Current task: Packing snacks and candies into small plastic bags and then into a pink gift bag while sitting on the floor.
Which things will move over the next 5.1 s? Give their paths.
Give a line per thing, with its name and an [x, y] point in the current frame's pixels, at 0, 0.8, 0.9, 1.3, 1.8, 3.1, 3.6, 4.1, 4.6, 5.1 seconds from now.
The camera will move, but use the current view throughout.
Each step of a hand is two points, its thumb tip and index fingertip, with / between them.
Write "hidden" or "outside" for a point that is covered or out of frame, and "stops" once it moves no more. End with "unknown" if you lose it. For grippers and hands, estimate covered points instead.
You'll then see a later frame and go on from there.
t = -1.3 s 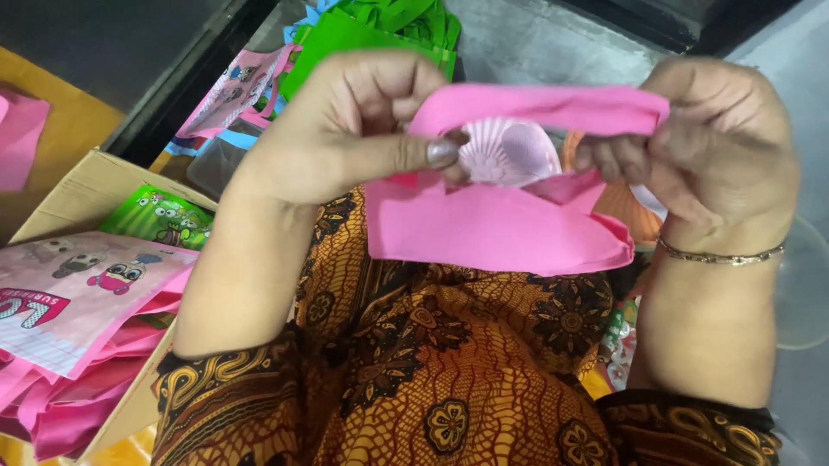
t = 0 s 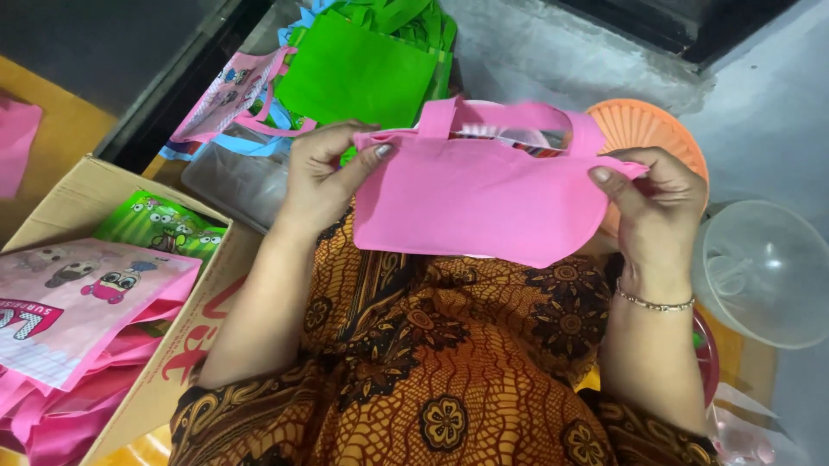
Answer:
pink fabric gift bag: [482, 201] [475, 202] [473, 204] [508, 218] [489, 219] hidden hidden outside [65, 257] [103, 234]
left hand: [387, 151]/[391, 144] [397, 151]/[392, 153] [398, 160]/[368, 116] [516, 201]/[500, 158] [499, 202]/[477, 180] unknown
right hand: [593, 168]/[610, 158] [568, 173]/[581, 165] [558, 184]/[574, 167] [553, 177]/[565, 167] [550, 183]/[563, 175] [478, 213]/[475, 203] [479, 226]/[479, 217] [484, 231]/[482, 222] [488, 241]/[484, 232] [484, 248]/[482, 237]

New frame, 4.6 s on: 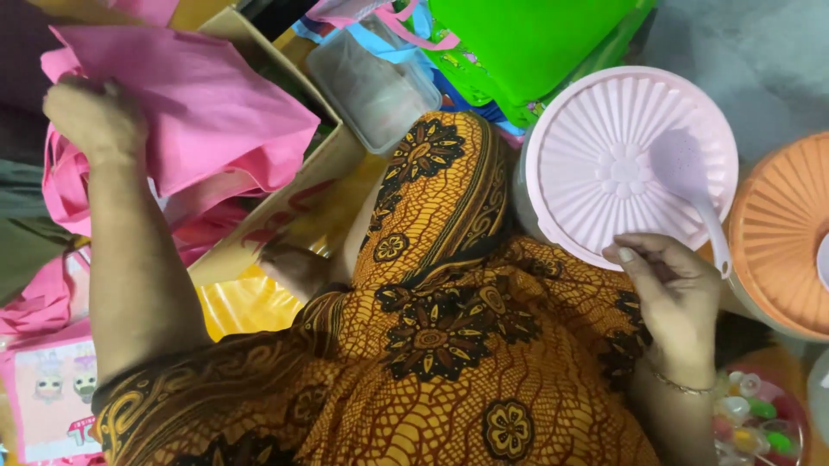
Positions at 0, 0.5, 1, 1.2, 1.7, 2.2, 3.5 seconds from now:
pink fabric gift bag: [194, 104] [232, 93] [240, 94] stops
small clear plastic bag: hidden hidden hidden hidden hidden [388, 97] [503, 133]
left hand: [95, 90]/[102, 93] [186, 83]/[86, 50] [438, 123]/[429, 96] [446, 111]/[441, 97] [404, 117]/[376, 106] [397, 123]/[382, 102] [469, 81]/[489, 89]
right hand: [621, 252]/[622, 239] [612, 257]/[615, 243] [599, 302]/[597, 290] [582, 307]/[574, 300] [590, 297]/[584, 290] [601, 289]/[592, 286] [591, 306]/[581, 300]

